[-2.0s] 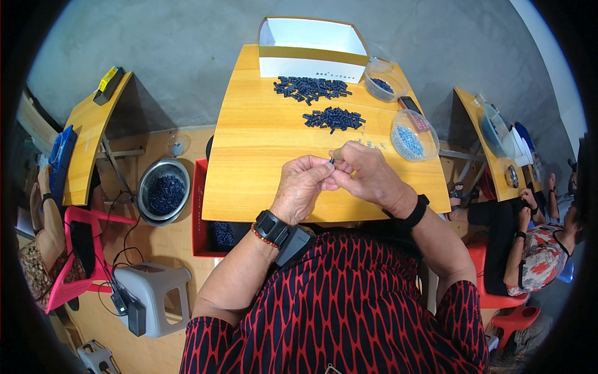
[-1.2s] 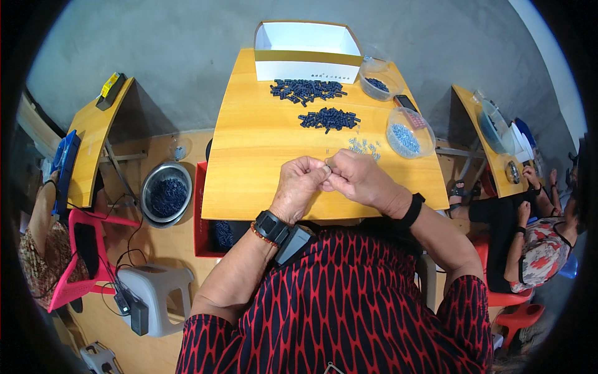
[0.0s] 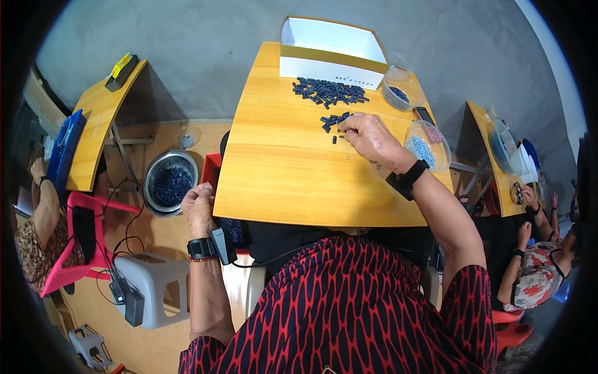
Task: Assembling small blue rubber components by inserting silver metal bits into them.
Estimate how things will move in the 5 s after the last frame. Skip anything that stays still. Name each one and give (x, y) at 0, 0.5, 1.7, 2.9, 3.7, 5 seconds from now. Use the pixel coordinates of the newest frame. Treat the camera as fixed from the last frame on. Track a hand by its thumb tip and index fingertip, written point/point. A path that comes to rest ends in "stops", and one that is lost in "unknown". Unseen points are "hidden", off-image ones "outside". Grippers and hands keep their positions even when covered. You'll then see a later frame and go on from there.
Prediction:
left hand: (209, 185)/(210, 186) (220, 152)/(218, 149) (319, 160)/(321, 158) (337, 173)/(337, 170) (337, 172)/(335, 170) (331, 165)/(332, 162)
right hand: (352, 132)/(344, 131) (339, 139)/(337, 137) (351, 156)/(352, 155) (352, 168)/(347, 162) (354, 169)/(350, 164) (347, 148)/(347, 148)

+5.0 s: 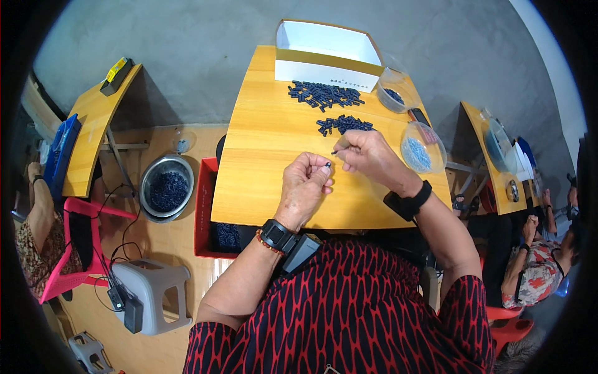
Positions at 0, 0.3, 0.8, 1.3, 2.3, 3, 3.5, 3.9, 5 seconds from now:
small dark blue rubber component: (328, 165) (332, 167) (335, 168) (334, 169) (334, 166) (334, 173) (299, 151) (269, 132) hidden
thin metal pick tool: (340, 150) (348, 161) (349, 162) (353, 165) hidden hidden hidden hidden hidden
left hand: (328, 168)/(329, 164) (332, 170)/(333, 165) (334, 172)/(334, 168) (334, 173)/(335, 170) (329, 167)/(333, 168) (332, 173)/(333, 176) (334, 175)/(335, 178) (271, 138)/(268, 138) (228, 210)/(230, 214)
right hand: (344, 150)/(344, 151) (350, 166)/(349, 162) (347, 169)/(351, 166) (348, 170)/(346, 169) (335, 182)/(340, 167) (334, 186)/(342, 176) (337, 188)/(344, 179) (346, 139)/(346, 130) (348, 140)/(342, 132)

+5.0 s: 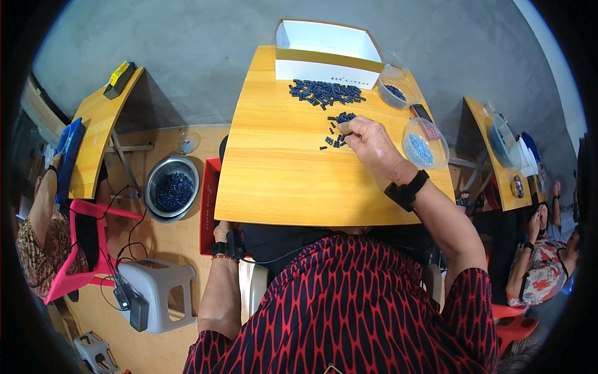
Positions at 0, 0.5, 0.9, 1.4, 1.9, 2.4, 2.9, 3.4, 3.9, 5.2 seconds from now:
small dark blue rubber component: hidden hidden hidden (335, 151) (351, 196) (334, 159) (325, 156) (325, 156) hidden (337, 163)
thin metal pick tool: hidden hidden hidden hidden (366, 194) (380, 159) (378, 157) (368, 161) (364, 163) (349, 164)
left hand: (232, 209)/(235, 213) (202, 206)/(204, 205) (183, 194)/(178, 192) (241, 158)/(236, 148) (350, 198)/(347, 195) (335, 162)/(337, 160) (325, 159)/(325, 156) (325, 158)/(324, 156) unknown
right hand: (349, 138)/(343, 129) (339, 137)/(335, 134) (335, 140)/(336, 138) (342, 155)/(343, 154) (355, 201)/(355, 194) (385, 160)/(383, 158) (380, 161)/(378, 158) (368, 160)/(365, 158) (371, 161)/(366, 158) (345, 167)/(347, 166)

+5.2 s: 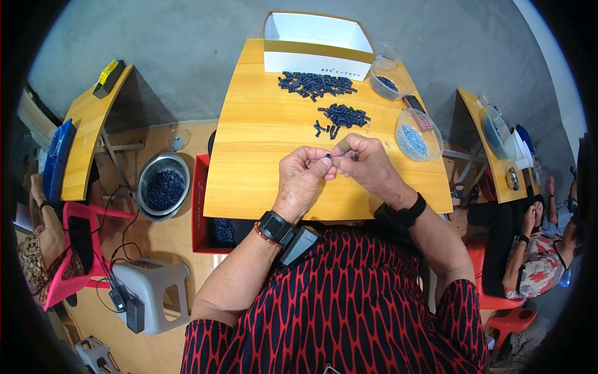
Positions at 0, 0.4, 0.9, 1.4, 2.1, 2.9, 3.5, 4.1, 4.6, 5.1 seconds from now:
thin metal pick tool: (340, 156) (357, 152) (362, 150) (353, 151) (351, 154) (356, 155) (353, 153) hidden hidden hidden
left hand: (327, 158)/(329, 156) (321, 153)/(322, 151) (326, 159)/(329, 155) (329, 163)/(329, 156) (323, 157)/(323, 151) (316, 156)/(315, 153) (321, 161)/(320, 157) stops
right hand: (336, 160)/(339, 159) (345, 158)/(344, 153) (352, 156)/(350, 152) (341, 157)/(339, 152) (340, 160)/(338, 154) (342, 160)/(340, 155) (339, 158)/(336, 154) (339, 161)/(338, 157) (341, 170)/(339, 167) (347, 161)/(345, 157)

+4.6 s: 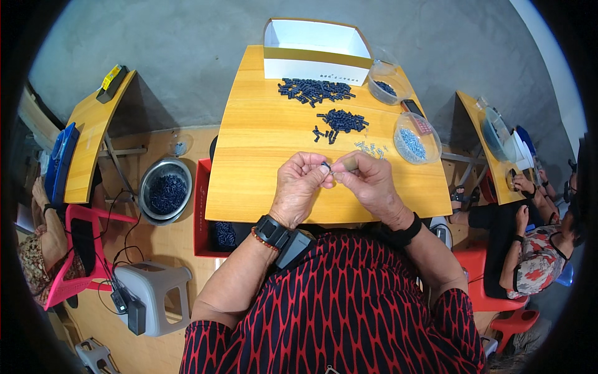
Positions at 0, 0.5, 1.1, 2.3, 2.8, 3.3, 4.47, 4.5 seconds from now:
small dark blue rubber component: (325, 165) (325, 165) (330, 169) (330, 170) (334, 173) (319, 160) stops
thin metal pick tool: hidden hidden hidden hidden hidden (344, 137) (342, 153) (342, 153)
left hand: (323, 167)/(322, 158) (327, 169)/(324, 161) (330, 173)/(325, 161) (332, 172)/(323, 161) (334, 175)/(327, 163) (321, 164)/(320, 157) stops
right hand: (339, 174)/(337, 171) (345, 165)/(343, 161) (339, 166)/(341, 165) (338, 175)/(338, 174) (340, 176)/(340, 173) (349, 138)/(344, 134) (334, 159)/(329, 156) (334, 158)/(330, 155)

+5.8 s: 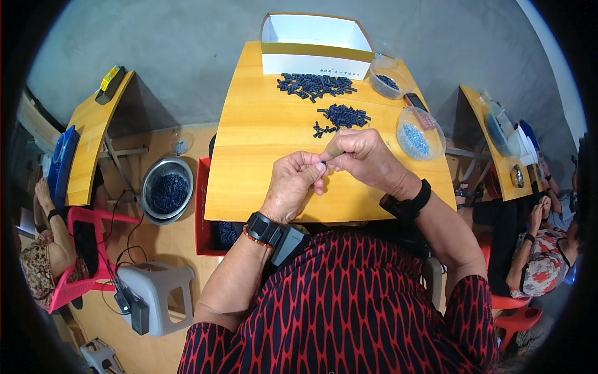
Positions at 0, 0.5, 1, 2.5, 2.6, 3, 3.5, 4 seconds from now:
small dark blue rubber component: (323, 163) (325, 158) (326, 160) (233, 132) (220, 133) hidden hidden hidden
thin metal pick tool: (335, 156) hidden hidden (382, 147) (380, 148) (378, 146) (374, 144) (360, 159)
left hand: (323, 165)/(325, 163) (321, 162)/(323, 161) (322, 161)/(326, 163) (238, 140)/(234, 132) (222, 141)/(217, 132) (187, 194)/(188, 194) (171, 198)/(165, 195) (305, 132)/(302, 130)
right hand: (332, 163)/(328, 158) (333, 164)/(333, 153) (331, 172)/(334, 158) (385, 147)/(383, 145) (384, 148)/(383, 146) (373, 158)/(374, 157) (365, 145)/(369, 150) (348, 163)/(348, 164)

